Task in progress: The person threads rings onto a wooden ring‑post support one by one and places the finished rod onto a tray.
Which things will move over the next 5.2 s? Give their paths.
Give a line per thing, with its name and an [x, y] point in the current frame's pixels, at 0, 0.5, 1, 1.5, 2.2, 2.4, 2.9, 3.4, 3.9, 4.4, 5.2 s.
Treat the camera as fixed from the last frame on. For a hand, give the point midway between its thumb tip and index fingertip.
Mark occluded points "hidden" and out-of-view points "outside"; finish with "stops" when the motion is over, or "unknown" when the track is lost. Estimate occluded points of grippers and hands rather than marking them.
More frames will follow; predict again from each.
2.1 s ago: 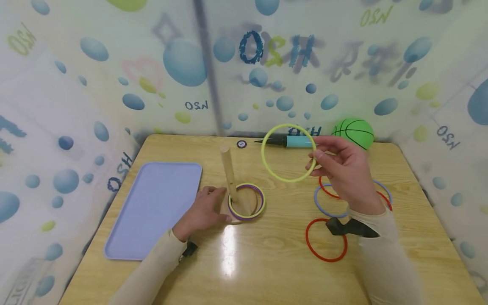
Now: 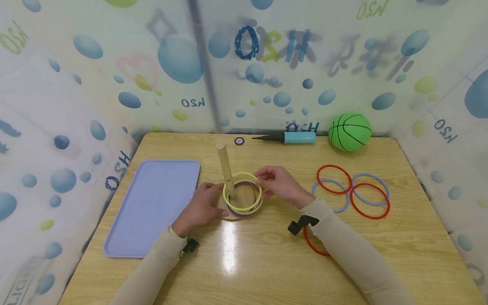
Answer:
red plastic ring: [323, 236] [323, 236] [323, 236] [323, 236] [323, 236] [325, 234] [315, 229] [302, 214] [296, 198] [288, 183] [263, 162]
right hand: [252, 180] [254, 182] [262, 181] [286, 181] [306, 207] [307, 213] [307, 210] [307, 201] [306, 189] [302, 176] [282, 156]

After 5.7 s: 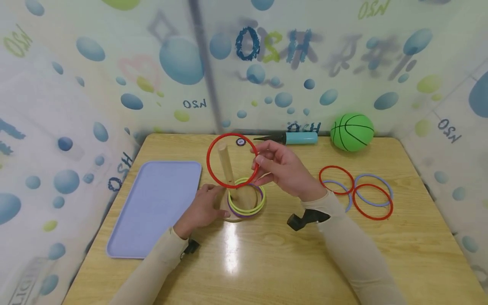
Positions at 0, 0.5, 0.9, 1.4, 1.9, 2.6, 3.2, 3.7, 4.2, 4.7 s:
red plastic ring: [233, 161] [238, 178] [244, 186] [246, 193] stops
right hand: [251, 156] [251, 173] [255, 179] [257, 186] [259, 189] [275, 181] [312, 167] [332, 158] [334, 163] [334, 170]

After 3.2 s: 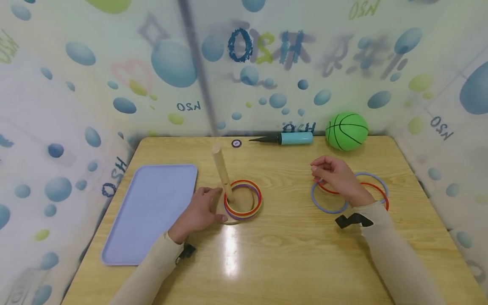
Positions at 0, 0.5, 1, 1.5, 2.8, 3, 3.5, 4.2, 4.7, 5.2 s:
red plastic ring: [332, 180] [332, 180] [332, 180] [331, 183] [291, 176] [284, 172] [262, 162] [225, 158] [233, 169] [240, 182]
right hand: [308, 168] [327, 158] [329, 163] [330, 169] [300, 166] [295, 162] [278, 153] [244, 148] [247, 158] [250, 172]

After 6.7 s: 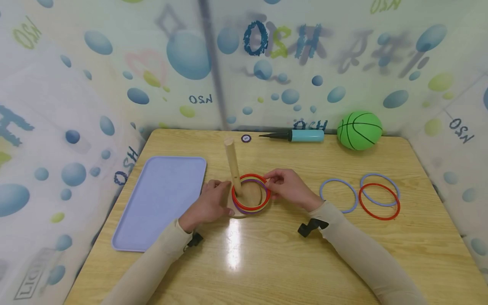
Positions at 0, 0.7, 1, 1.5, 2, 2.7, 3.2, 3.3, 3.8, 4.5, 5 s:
red plastic ring: [379, 202] [379, 202] [379, 202] [379, 202] [379, 202] [379, 204] [378, 200] [377, 198] [365, 189] [333, 162] [293, 150]
right hand: [261, 182] [286, 181] [304, 182] [343, 180] [378, 177] [378, 187] [381, 185] [381, 184] [374, 177] [348, 156] [310, 145]

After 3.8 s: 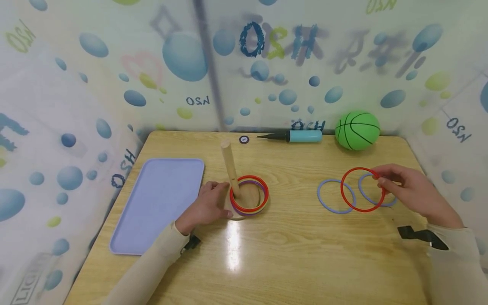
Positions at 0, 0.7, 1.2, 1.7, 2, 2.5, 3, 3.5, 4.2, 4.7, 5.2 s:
red plastic ring: [363, 190] [329, 163] [289, 152] [248, 147] [242, 151] [246, 168] [249, 186] [249, 192] stops
right hand: [371, 177] [345, 157] [306, 146] [266, 141] [259, 146] [260, 161] [260, 179] [260, 184] [274, 183] [305, 173] [330, 170]

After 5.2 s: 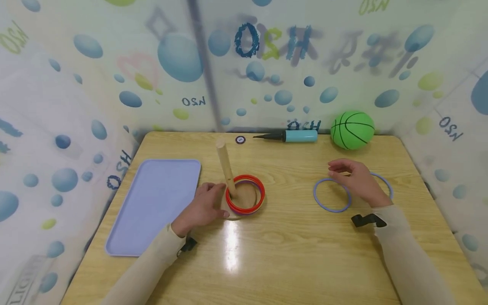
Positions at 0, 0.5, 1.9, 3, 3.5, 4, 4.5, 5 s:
blue plastic ring: [332, 195] [332, 196] [319, 191] [286, 166] [245, 158] [226, 155] [230, 172] [239, 185]
right hand: [325, 169] [328, 178] [325, 178] [304, 156] [266, 148] [245, 149] [245, 163] [251, 175]

